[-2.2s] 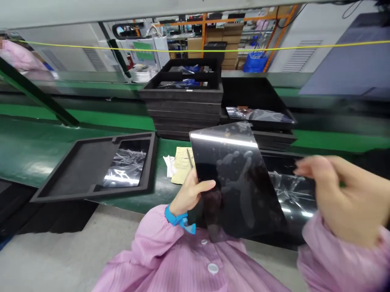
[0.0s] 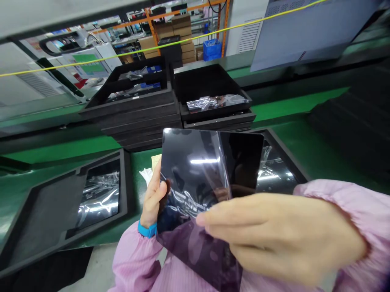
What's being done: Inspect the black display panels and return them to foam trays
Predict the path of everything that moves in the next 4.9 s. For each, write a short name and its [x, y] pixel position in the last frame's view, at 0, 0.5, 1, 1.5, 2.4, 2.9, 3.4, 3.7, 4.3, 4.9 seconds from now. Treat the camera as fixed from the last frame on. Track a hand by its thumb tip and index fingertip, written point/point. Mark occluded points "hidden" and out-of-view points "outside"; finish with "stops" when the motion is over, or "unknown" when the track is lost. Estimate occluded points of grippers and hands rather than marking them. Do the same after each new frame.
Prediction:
black display panel: [207, 199] [203, 176] [214, 173] [208, 166] [194, 205] [204, 207] [159, 208] [124, 225] [111, 237] [114, 235]
clear protective film: [196, 199] [174, 139] [187, 142] [208, 166] [195, 225] [198, 232] [159, 210] [123, 224] [110, 233] [113, 231]
blue pen: [160, 166] [160, 166] [160, 166] [160, 166] [160, 166] [160, 166] [160, 166] [160, 166] [163, 175] [137, 181]
left hand: [165, 176]/[162, 155] [159, 157]/[157, 145] [159, 150]/[154, 127] [166, 159]/[161, 134] [167, 202]/[144, 178] [172, 203]/[157, 174] [118, 202]/[119, 187] [97, 226]/[72, 222] [86, 238]/[60, 236] [85, 239]/[61, 236]
right hand: [241, 260]/[235, 252] [213, 129]/[223, 143] [222, 128]/[230, 136] [215, 118]/[214, 107] [208, 162]/[223, 171] [236, 118]/[239, 161] [180, 148]/[184, 156] [161, 163]/[164, 160] [156, 168]/[159, 162] [148, 172]/[148, 165]

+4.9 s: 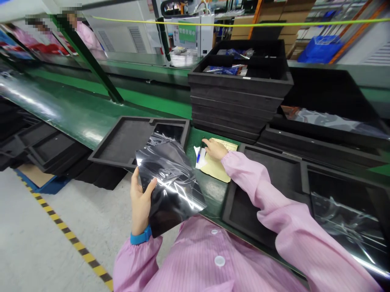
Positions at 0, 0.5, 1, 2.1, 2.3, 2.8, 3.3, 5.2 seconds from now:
black display panel: [171, 187] [171, 186] [172, 186] [246, 175] [253, 177] [265, 179] [243, 185] hidden
clear protective film: [171, 183] [171, 184] [172, 185] [246, 175] [253, 177] [265, 179] [243, 185] hidden
yellow sticker sheet: [216, 161] [220, 162] [220, 161] [257, 188] [269, 196] [274, 198] [258, 200] [216, 165]
blue pen: [199, 155] [191, 147] stops
left hand: [156, 176]/[141, 163] [157, 176]/[140, 161] [157, 175]/[157, 167] [239, 168]/[238, 172] [244, 174]/[252, 176] [250, 185]/[262, 184] [233, 182]/[241, 180] [215, 146]/[214, 146]
right hand: [202, 151]/[203, 146] [210, 152]/[209, 146] [208, 141]/[211, 139] [270, 163]/[266, 157] [260, 176]/[256, 177] [267, 186]/[261, 191] [292, 144]/[295, 145] unknown

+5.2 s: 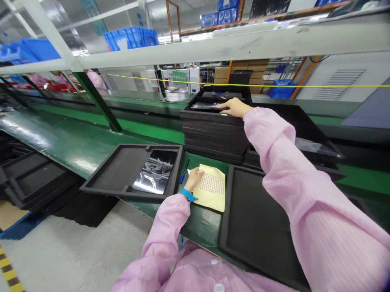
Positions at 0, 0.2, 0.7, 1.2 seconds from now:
left hand: [206, 168]/[206, 168] [208, 165]/[206, 163] [229, 199]/[230, 187] [228, 201]/[237, 191]

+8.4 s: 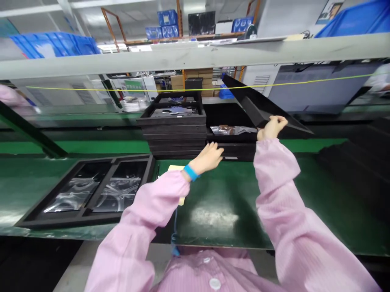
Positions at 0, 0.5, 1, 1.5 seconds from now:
black foam tray: hidden [282, 104] [262, 109] [240, 114]
large black display panel: [232, 122] [236, 122] [254, 144] [194, 135]
left hand: [222, 159]/[223, 151] [231, 137]/[232, 132] [217, 153]/[224, 152] [167, 150]/[172, 148]

